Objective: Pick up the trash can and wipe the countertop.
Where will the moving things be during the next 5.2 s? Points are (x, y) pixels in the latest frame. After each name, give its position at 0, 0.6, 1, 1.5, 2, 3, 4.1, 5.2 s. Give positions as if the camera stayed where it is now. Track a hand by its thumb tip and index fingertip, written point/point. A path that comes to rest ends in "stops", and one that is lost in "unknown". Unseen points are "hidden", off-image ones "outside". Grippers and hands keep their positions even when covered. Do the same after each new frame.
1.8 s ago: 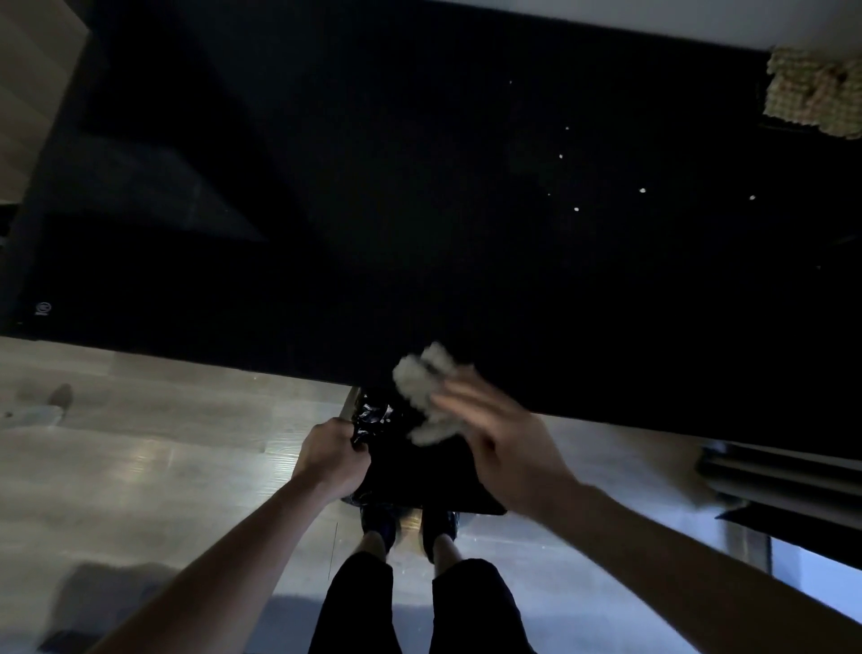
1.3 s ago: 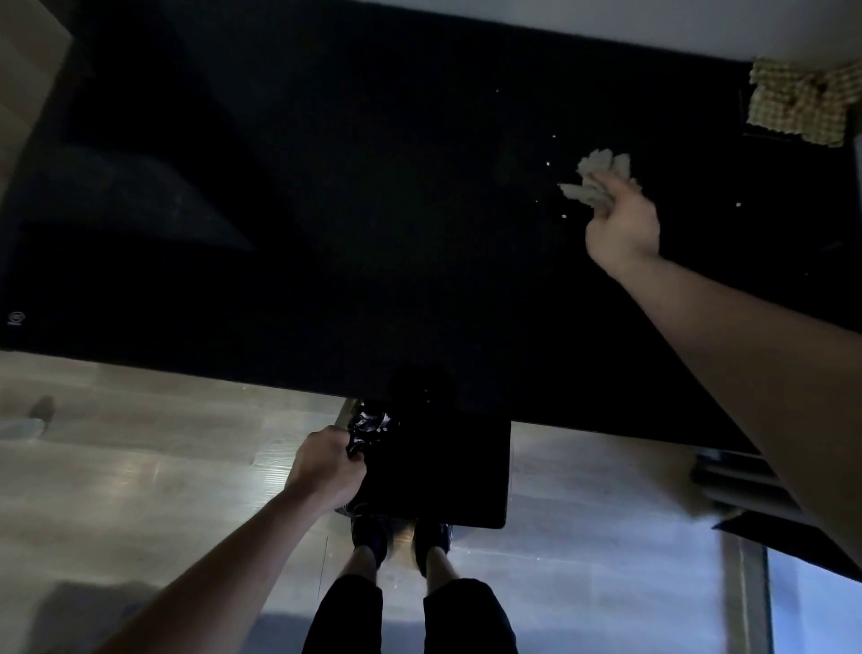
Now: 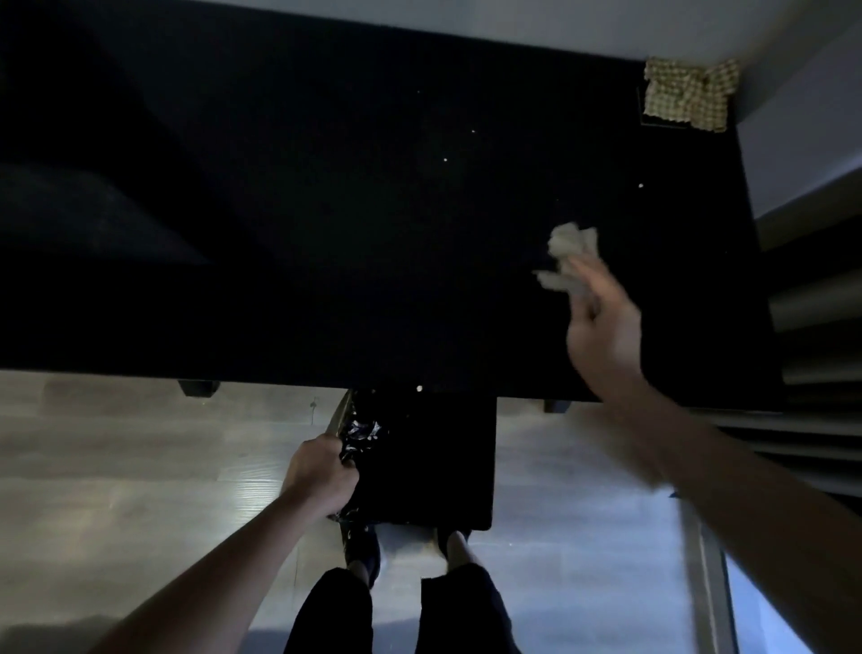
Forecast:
black lined trash can: (418, 456) (448, 446) (444, 452) (427, 451) (420, 441) (423, 431) (418, 434) (418, 456)
gray cloth: (571, 259) (650, 170) (478, 232) (419, 381) (494, 145) (402, 199) (368, 317) (393, 385)
left hand: (345, 461)/(341, 469) (374, 450)/(373, 465) (370, 454)/(369, 469) (360, 453)/(358, 466) (341, 444)/(340, 456) (345, 432)/(344, 446) (345, 438)/(341, 452) (347, 457)/(345, 470)
right hand: (575, 295)/(566, 261) (634, 204)/(639, 176) (499, 270)/(474, 239) (449, 408)/(413, 388) (499, 173)/(492, 139) (431, 223)/(396, 210) (404, 337)/(365, 328) (437, 391)/(398, 385)

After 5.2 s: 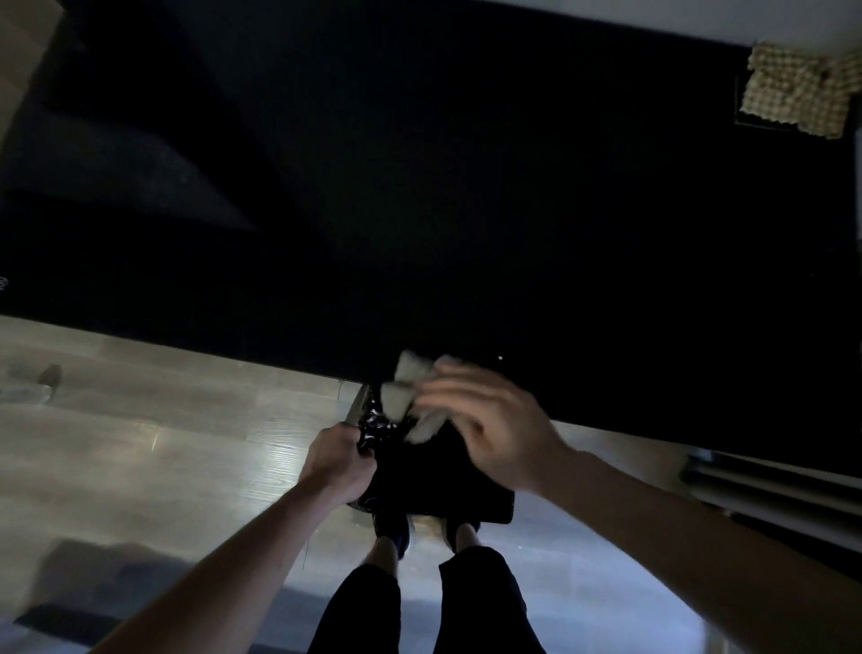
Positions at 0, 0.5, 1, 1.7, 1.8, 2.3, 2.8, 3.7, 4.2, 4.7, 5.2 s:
black lined trash can: (434, 461) (461, 470) (510, 465) (525, 456) (525, 455) (511, 485) (493, 463) (430, 474) (489, 470) (507, 472) (399, 513)
gray cloth: (415, 391) (475, 385) (724, 270) (700, 153) (641, 149) (520, 424) (470, 211) (397, 416) (745, 309) (672, 357) (428, 508)
left hand: (363, 451)/(359, 465) (392, 459)/(385, 473) (435, 450)/(429, 462) (448, 438)/(446, 452) (446, 439)/(446, 454) (456, 448)/(456, 463) (415, 466)/(410, 480) (369, 464)/(365, 475) (417, 475)/(412, 484) (438, 488)/(435, 496) (334, 556)/(332, 551)
right hand: (460, 403)/(420, 392) (501, 420)/(467, 397) (733, 306)/(724, 274) (684, 189)/(685, 156) (636, 191)/(628, 156) (547, 452)/(516, 428) (491, 251)/(474, 212) (443, 436)/(395, 418) (759, 352)/(743, 317) (686, 423)/(661, 367) (459, 544)/(419, 513)

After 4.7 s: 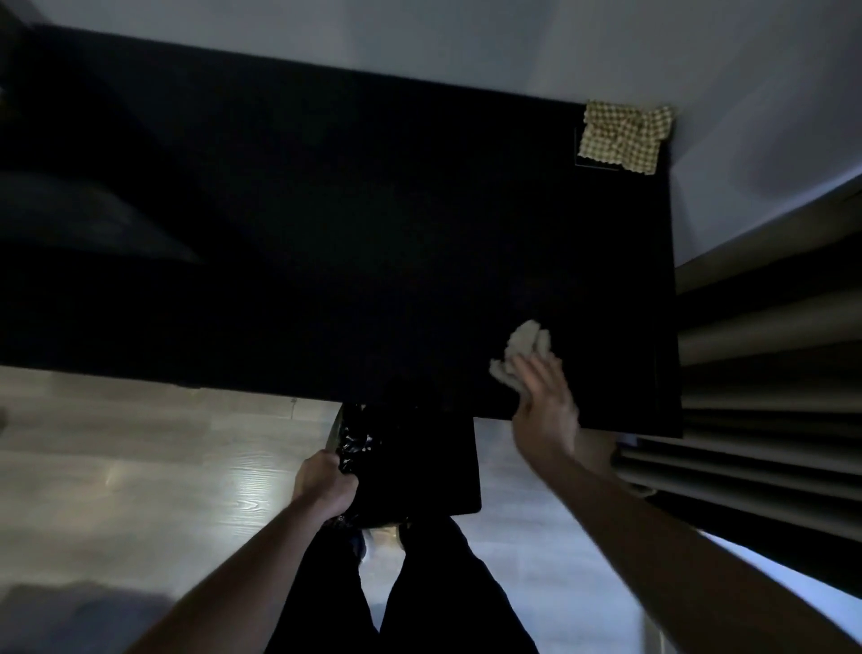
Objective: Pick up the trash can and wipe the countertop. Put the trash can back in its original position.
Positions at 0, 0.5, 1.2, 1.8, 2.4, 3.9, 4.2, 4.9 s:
black lined trash can: (407, 460) (314, 502) outside outside outside (103, 268) (114, 274) (25, 247)
gray cloth: (525, 353) (306, 497) outside outside outside outside outside outside
left hand: (347, 478)/(345, 485) (255, 542)/(256, 540) outside outside outside (53, 272)/(55, 278) (69, 273)/(71, 279) outside
right hand: (537, 405)/(520, 362) (348, 515)/(312, 492) (23, 548)/(1, 503) outside outside (17, 158)/(15, 123) (13, 157)/(9, 121) outside/(8, 150)

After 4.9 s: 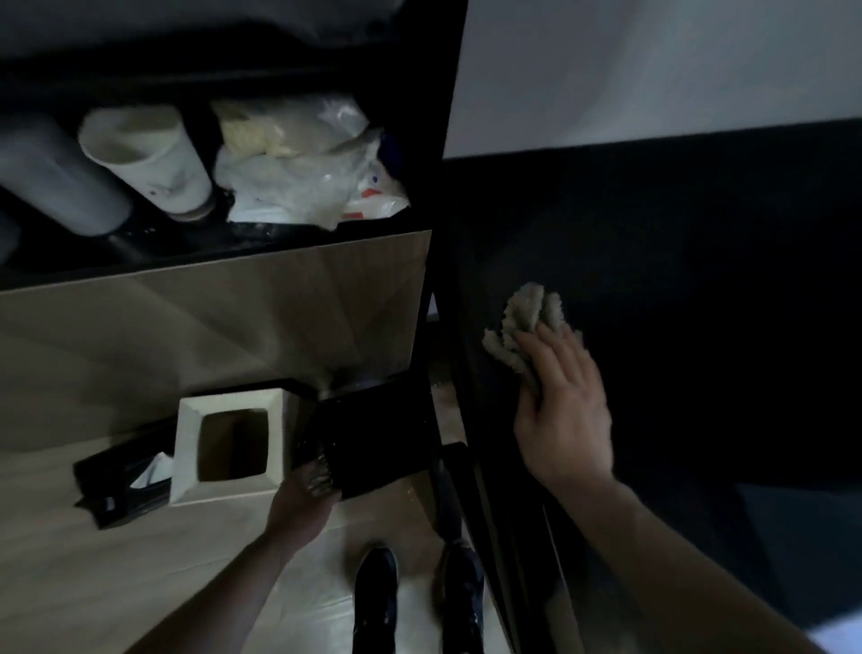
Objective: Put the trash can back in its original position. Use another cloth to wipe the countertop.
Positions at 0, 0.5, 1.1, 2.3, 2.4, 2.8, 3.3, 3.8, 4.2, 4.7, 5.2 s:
gray cloth: (528, 328) (644, 606) outside outside outside outside outside outside outside outside hidden
yellow checkered cloth: outside outside outside outside outside outside outside outside outside outside (833, 476)
left hand: (342, 496)/(333, 479) (513, 599)/(539, 552) outside outside outside outside outside outside outside outside (771, 510)/(759, 489)
right hand: (530, 386)/(524, 336) outside/(627, 596) outside outside outside outside outside outside outside outside (816, 508)/(797, 426)

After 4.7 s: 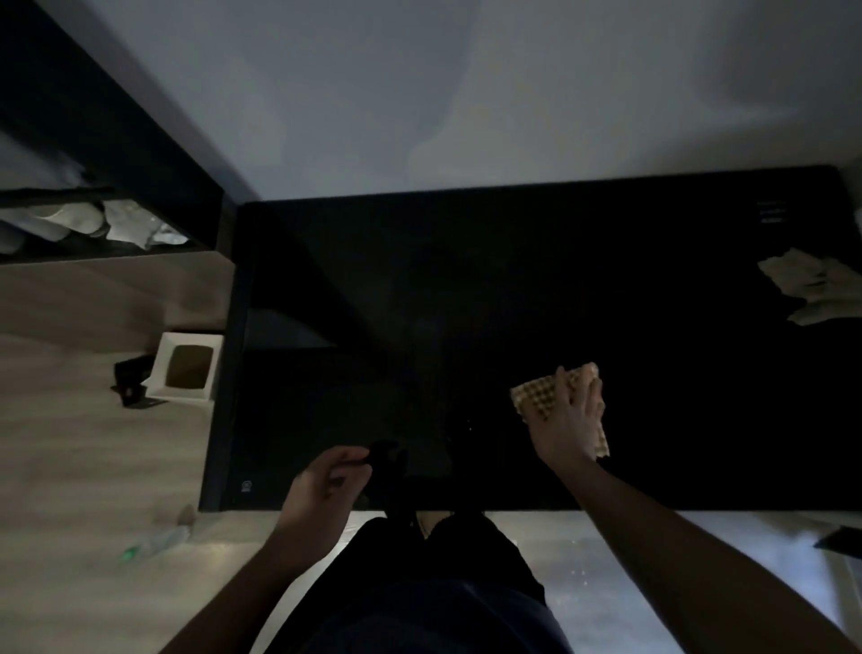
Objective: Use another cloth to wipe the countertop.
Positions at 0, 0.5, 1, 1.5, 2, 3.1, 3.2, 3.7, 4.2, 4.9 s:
yellow checkered cloth: (560, 402) (408, 433) (320, 366) (308, 412) (293, 301) (306, 326) (305, 320) (293, 255) (318, 433) (380, 244)
left hand: (365, 470)/(370, 457) (278, 421)/(280, 411) (226, 399)/(231, 385) (230, 388)/(231, 362) (235, 389)/(223, 355) stops
right hand: (525, 403)/(562, 370) (386, 448)/(394, 399) (298, 376)/(307, 338) (287, 432)/(287, 388) (270, 318)/(277, 283) (291, 348)/(282, 310) (292, 343)/(278, 307) (275, 271)/(275, 242) (306, 460)/(291, 417) (356, 251)/(366, 223)

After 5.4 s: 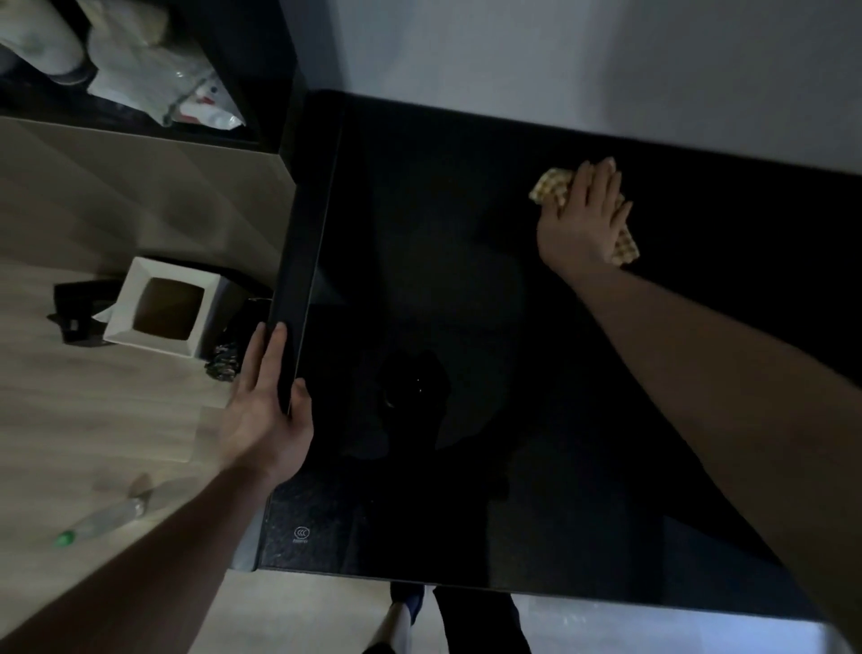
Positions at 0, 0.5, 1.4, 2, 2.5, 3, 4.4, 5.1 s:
yellow checkered cloth: (585, 213) (458, 330) (581, 313) (535, 328) (600, 273) (569, 489) (662, 240) (665, 490)
right hand: (551, 203)/(590, 171) (427, 351)/(422, 300) (552, 318)/(567, 271) (507, 346)/(508, 293) (569, 282)/(586, 238) (538, 511)/(540, 449) (630, 244)/(648, 202) (628, 504)/(644, 445)

